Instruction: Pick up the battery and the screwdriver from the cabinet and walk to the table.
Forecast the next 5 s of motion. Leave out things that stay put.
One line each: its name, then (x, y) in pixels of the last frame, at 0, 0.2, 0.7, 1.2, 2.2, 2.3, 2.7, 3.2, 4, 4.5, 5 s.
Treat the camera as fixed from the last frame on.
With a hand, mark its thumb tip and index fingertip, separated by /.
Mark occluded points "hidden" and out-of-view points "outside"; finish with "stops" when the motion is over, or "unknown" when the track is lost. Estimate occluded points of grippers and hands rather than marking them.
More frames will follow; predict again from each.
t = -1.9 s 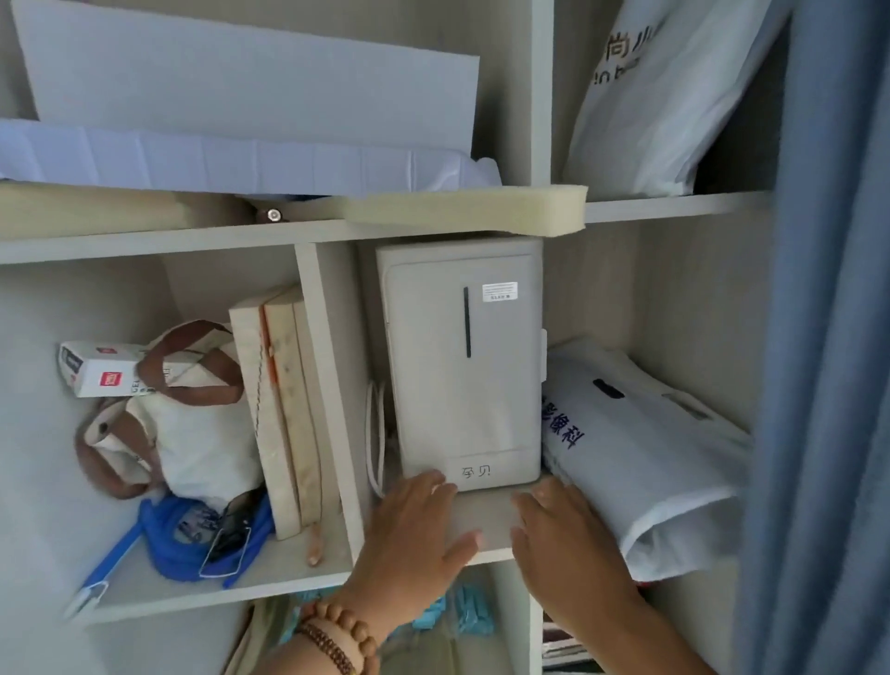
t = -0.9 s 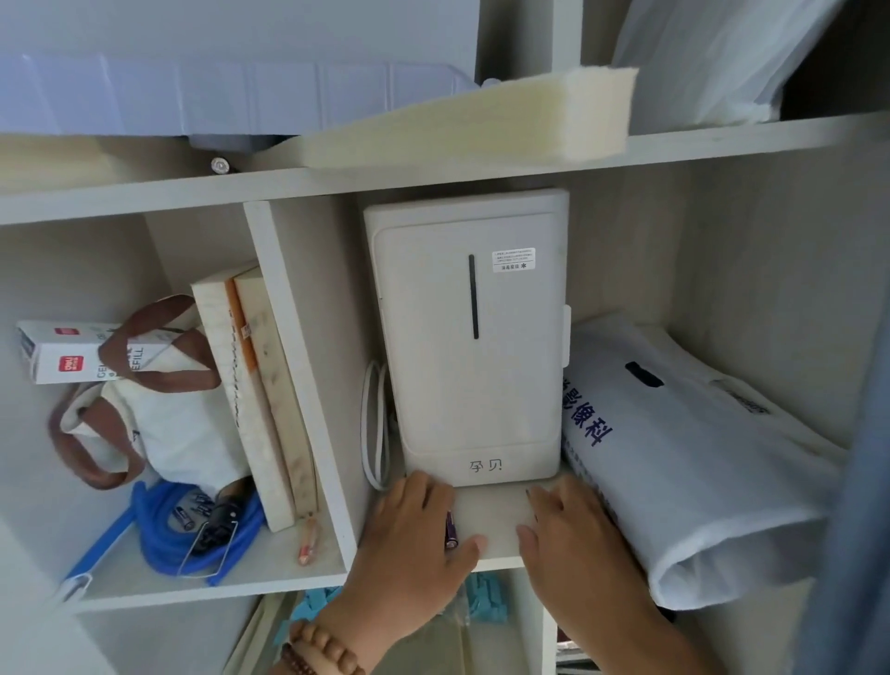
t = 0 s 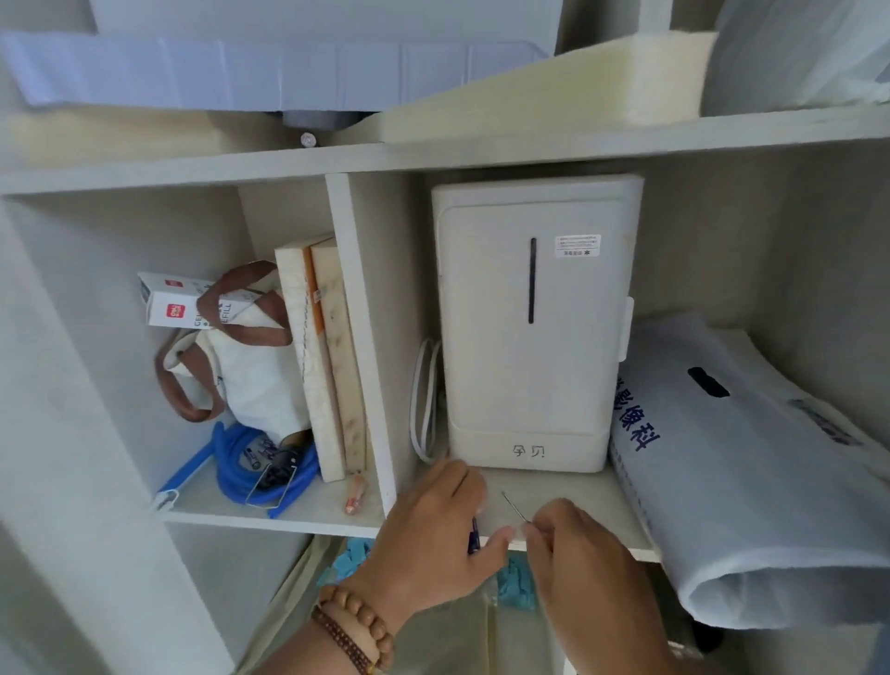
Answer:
bunch of red and blue batteries: (473, 536) (415, 576) outside hidden outside outside outside outside outside outside outside
small black-handled screwdriver: (530, 522) (469, 528) outside outside outside outside outside outside outside outside outside
left hand: (510, 527)/(477, 511) (446, 564)/(413, 549) outside unknown
right hand: (520, 510)/(531, 521) (462, 547)/(462, 529) outside outside outside outside outside outside outside outside outside

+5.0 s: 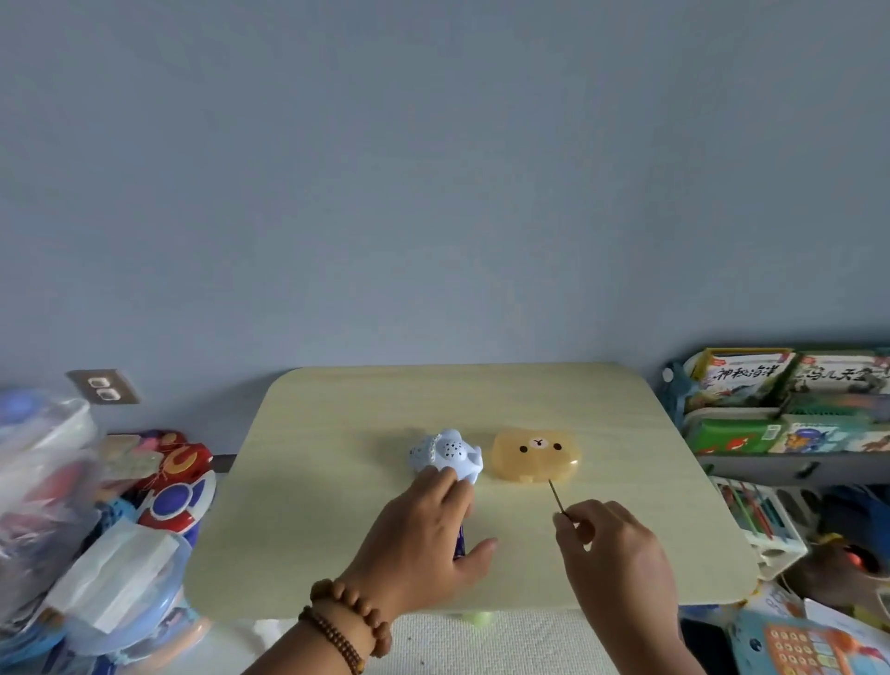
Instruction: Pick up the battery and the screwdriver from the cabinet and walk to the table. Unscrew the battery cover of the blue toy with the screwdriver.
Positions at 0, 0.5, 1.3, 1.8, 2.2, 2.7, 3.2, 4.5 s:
bunch of red and blue batteries: (459, 544) (476, 541) (476, 552) (479, 553) (466, 553) (452, 554) (446, 567) (446, 567)
small black-handled screwdriver: (563, 512) (552, 519) (549, 529) (548, 531) (555, 534) (554, 535) (556, 548) (556, 548)
blue airplane-shaped toy: (446, 457) (446, 457) (446, 457) (446, 457) (446, 457) (446, 457) (455, 460) (505, 516)
left hand: (495, 546)/(458, 525) (501, 540)/(471, 524) (501, 553)/(473, 532) (506, 554)/(477, 531) (490, 551)/(465, 535) (482, 559)/(458, 536) (459, 494)/(460, 425) (517, 555)/(512, 472)
right hand: (559, 523)/(563, 532) (556, 528)/(558, 541) (549, 529)/(556, 542) (550, 532)/(558, 549) (555, 540)/(563, 557) (550, 545)/(564, 560) (559, 527)/(575, 517) (562, 485)/(546, 511)

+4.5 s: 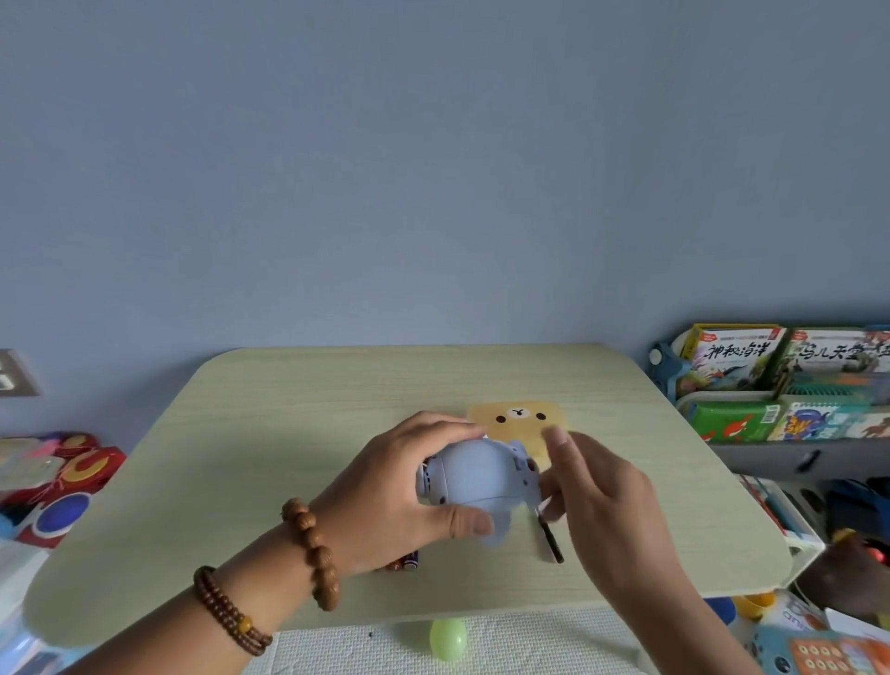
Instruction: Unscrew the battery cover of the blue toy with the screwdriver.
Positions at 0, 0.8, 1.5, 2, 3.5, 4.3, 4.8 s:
small black-handled screwdriver: (547, 533) (599, 474) (543, 457) (528, 457) stops
blue airplane-shaped toy: (480, 483) (470, 511) stops
blue battery cover: (477, 470) (470, 500) stops
left hand: (496, 526)/(488, 425) (483, 552)/(479, 457) (485, 553)/(480, 457) (487, 550)/(480, 457) (483, 552)/(479, 460) stops
right hand: (552, 433)/(533, 474) (592, 474)/(592, 471) (542, 449)/(534, 459) (533, 441)/(519, 403) (518, 448)/(523, 406) (527, 451)/(517, 407) (528, 457)/(516, 399)

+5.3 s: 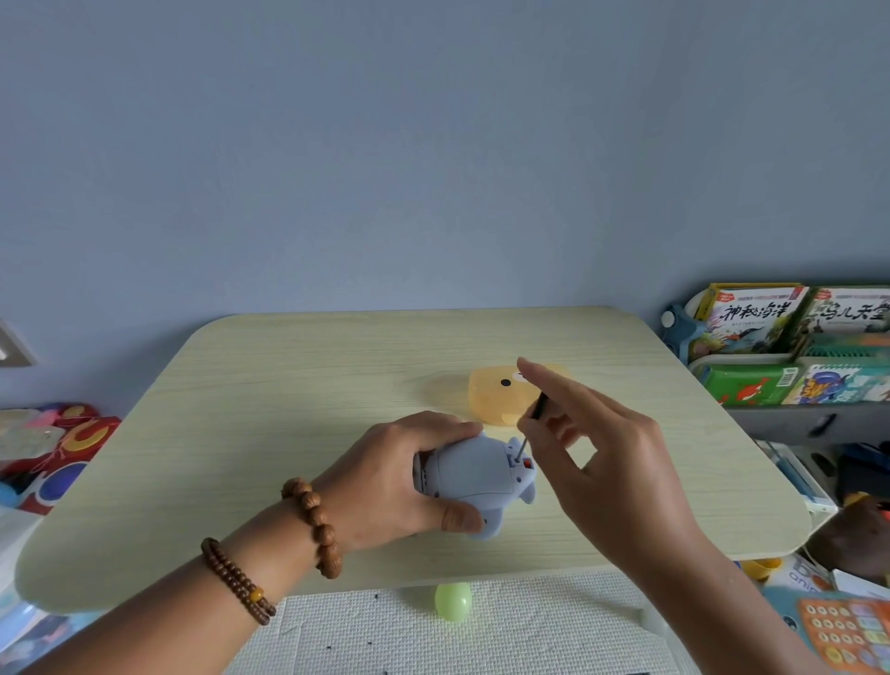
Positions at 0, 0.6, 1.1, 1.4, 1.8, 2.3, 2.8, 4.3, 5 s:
small black-handled screwdriver: (533, 423) (576, 416) hidden hidden hidden hidden hidden hidden hidden
blue airplane-shaped toy: (477, 479) (477, 478) (479, 479) (478, 480) (478, 480) (484, 482) (510, 462) (494, 493) (503, 467)
left hand: (486, 521)/(481, 425) (489, 522)/(483, 421) (488, 521)/(486, 422) (488, 526)/(487, 424) (489, 525)/(486, 422) (510, 491)/(495, 426) (536, 451)/(505, 434) (525, 437)/(491, 419) (528, 485)/(492, 435)
right hand: (526, 424)/(521, 361) (540, 438)/(570, 413) (595, 463)/(620, 474) (605, 459)/(622, 473) (583, 455)/(603, 448) (490, 524)/(486, 442) (494, 520)/(483, 445) (484, 520)/(476, 446) (485, 517)/(479, 462)

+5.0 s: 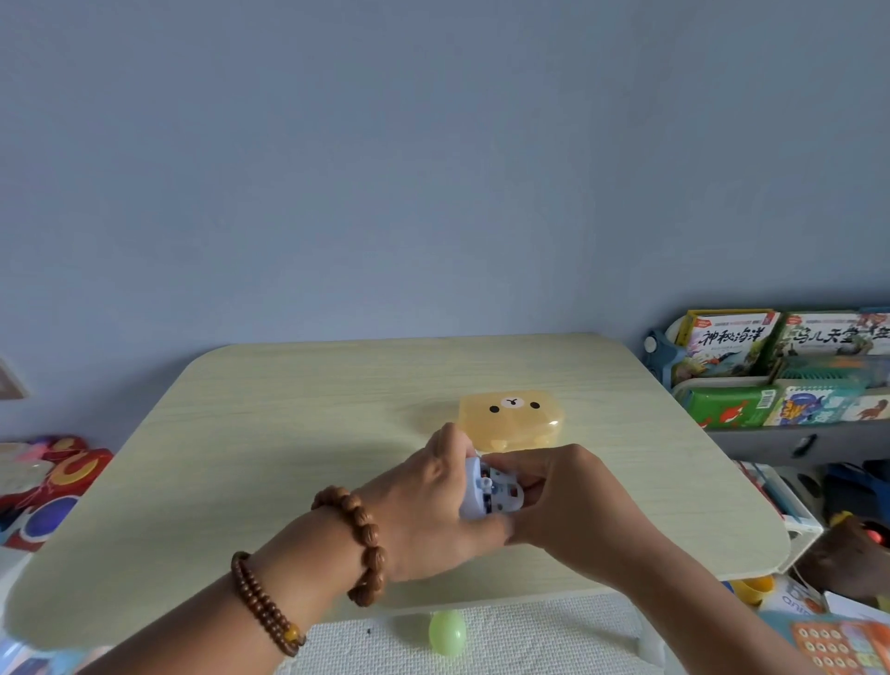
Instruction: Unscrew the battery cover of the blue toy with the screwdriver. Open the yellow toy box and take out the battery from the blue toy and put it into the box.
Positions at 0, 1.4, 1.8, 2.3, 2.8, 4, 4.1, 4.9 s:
blue airplane-shaped toy: (491, 491) (462, 508) stops
blue battery cover: (473, 487) (334, 481) (330, 487) (325, 516) stops
yellow bear-face box: (510, 419) (510, 419) (510, 419) (499, 416) (438, 391) (449, 398) (452, 399) (456, 431)
left hand: (515, 509)/(481, 460) (371, 472)/(320, 459) (368, 463)/(314, 458) (397, 422)/(371, 385) (441, 435)/(428, 363) (434, 449)/(395, 424) (429, 444)/(403, 423) (426, 476)/(423, 456)
right hand: (475, 541)/(468, 487) (482, 541)/(474, 465) (488, 527)/(487, 436) (502, 445)/(489, 378) (453, 428)/(423, 349) (453, 328)/(448, 339) (457, 335)/(450, 347) (447, 370)/(445, 377)

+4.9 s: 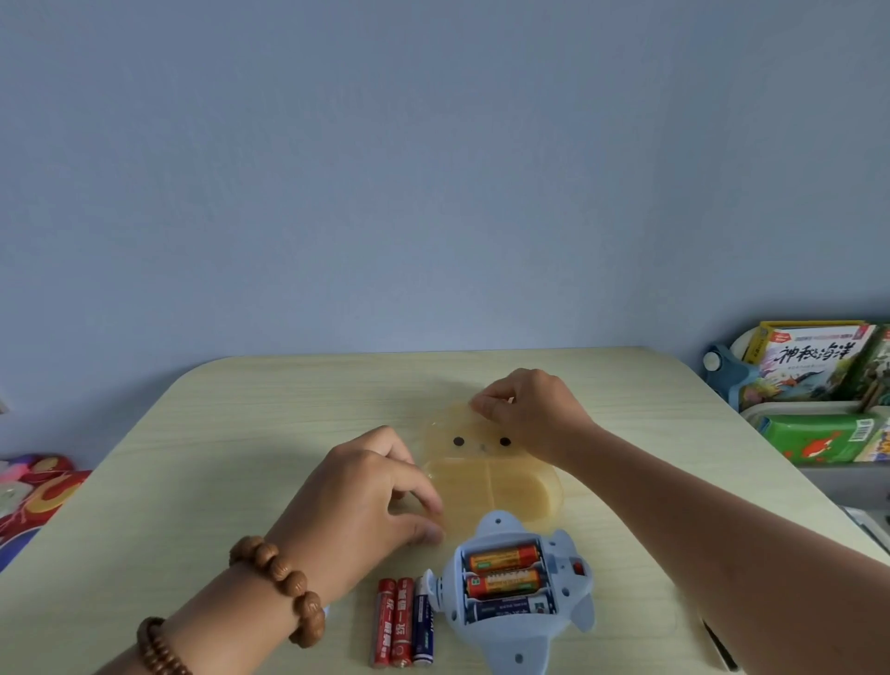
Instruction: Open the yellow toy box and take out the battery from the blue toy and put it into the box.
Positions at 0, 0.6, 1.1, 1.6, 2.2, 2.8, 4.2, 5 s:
blue airplane-shaped toy: (509, 589) (509, 589) (534, 613) (548, 626) (539, 624) (515, 597) (526, 601) (506, 590)
orange battery: (502, 558) (502, 558) (546, 573) (540, 570) (534, 567) (457, 448) (465, 505) (465, 505)
left hand: (452, 537)/(448, 509) (552, 614)/(519, 521) (555, 555)/(519, 543) (575, 557)/(541, 541) (565, 568)/(558, 546) (498, 475)/(469, 415) outside/(530, 502) outside/(529, 535)
right hand: (475, 393)/(472, 400) outside/(540, 505) outside/(544, 571) outside/(541, 571) outside/(553, 587) outside/(546, 562) outside/(552, 548) (483, 594)/(505, 526)

